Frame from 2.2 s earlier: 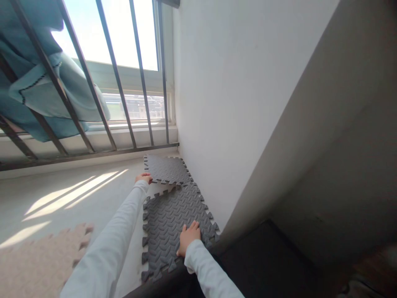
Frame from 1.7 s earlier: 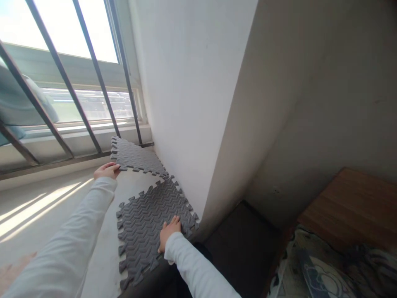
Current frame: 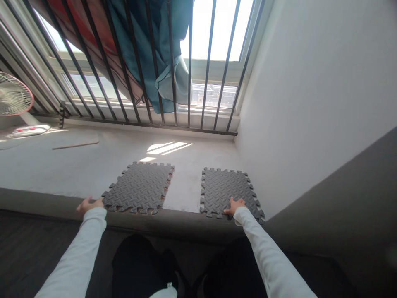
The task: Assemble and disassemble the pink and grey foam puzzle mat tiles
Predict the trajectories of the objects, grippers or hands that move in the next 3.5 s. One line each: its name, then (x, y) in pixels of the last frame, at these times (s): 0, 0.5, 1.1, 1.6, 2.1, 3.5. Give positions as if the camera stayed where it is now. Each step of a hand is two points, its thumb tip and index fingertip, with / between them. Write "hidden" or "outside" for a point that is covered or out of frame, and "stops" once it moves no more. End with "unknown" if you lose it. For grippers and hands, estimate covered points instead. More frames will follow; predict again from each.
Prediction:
grey foam puzzle tile: (230, 192) (230, 192) (230, 192) (230, 192) (230, 193) (143, 184)
left hand: (110, 193)/(108, 190) (160, 211)/(164, 208) (158, 209)/(164, 206) (201, 217)/(201, 212) (202, 205)/(206, 204) (157, 209)/(160, 205)
right hand: (221, 213)/(232, 198) (221, 213)/(233, 197) (222, 213)/(232, 197) (227, 209)/(232, 198) (237, 223)/(237, 214) (223, 239)/(222, 231)

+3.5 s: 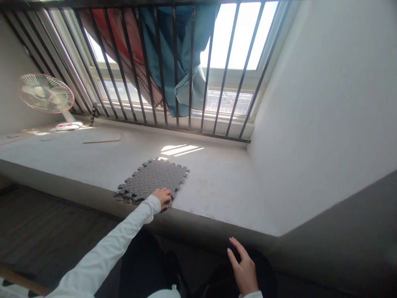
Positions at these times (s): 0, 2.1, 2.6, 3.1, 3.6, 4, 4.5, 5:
grey foam puzzle tile: (155, 181) hidden (151, 182) (151, 182) (197, 198) (209, 206) (226, 198) (236, 200)
right hand: (230, 248)/(229, 239) (224, 258)/(222, 249) (220, 261)/(219, 251) (217, 261)/(214, 251) (221, 261)/(221, 251) (232, 249)/(234, 232) (249, 230)/(253, 223) (259, 232)/(261, 223)

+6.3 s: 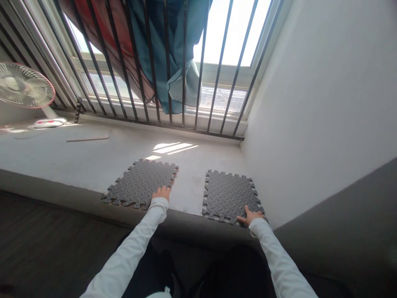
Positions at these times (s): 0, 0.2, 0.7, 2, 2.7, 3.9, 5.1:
grey foam puzzle tile: (143, 183) (143, 183) (142, 183) (132, 175) (133, 174) (142, 176) (190, 193)
left hand: (167, 196)/(170, 190) (167, 195)/(169, 191) (167, 195)/(169, 192) (152, 188)/(150, 182) (141, 197)/(138, 194) (153, 194)/(156, 188) (214, 225)/(221, 211)

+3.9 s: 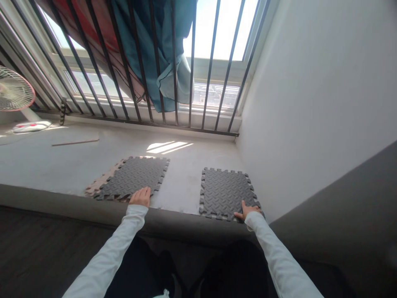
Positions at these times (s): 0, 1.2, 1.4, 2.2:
grey foam puzzle tile: (135, 178) (186, 193) (186, 192) (177, 189)
left hand: (148, 195)/(151, 189) (211, 223)/(219, 208) (214, 222)/(221, 208) (197, 220)/(207, 205)

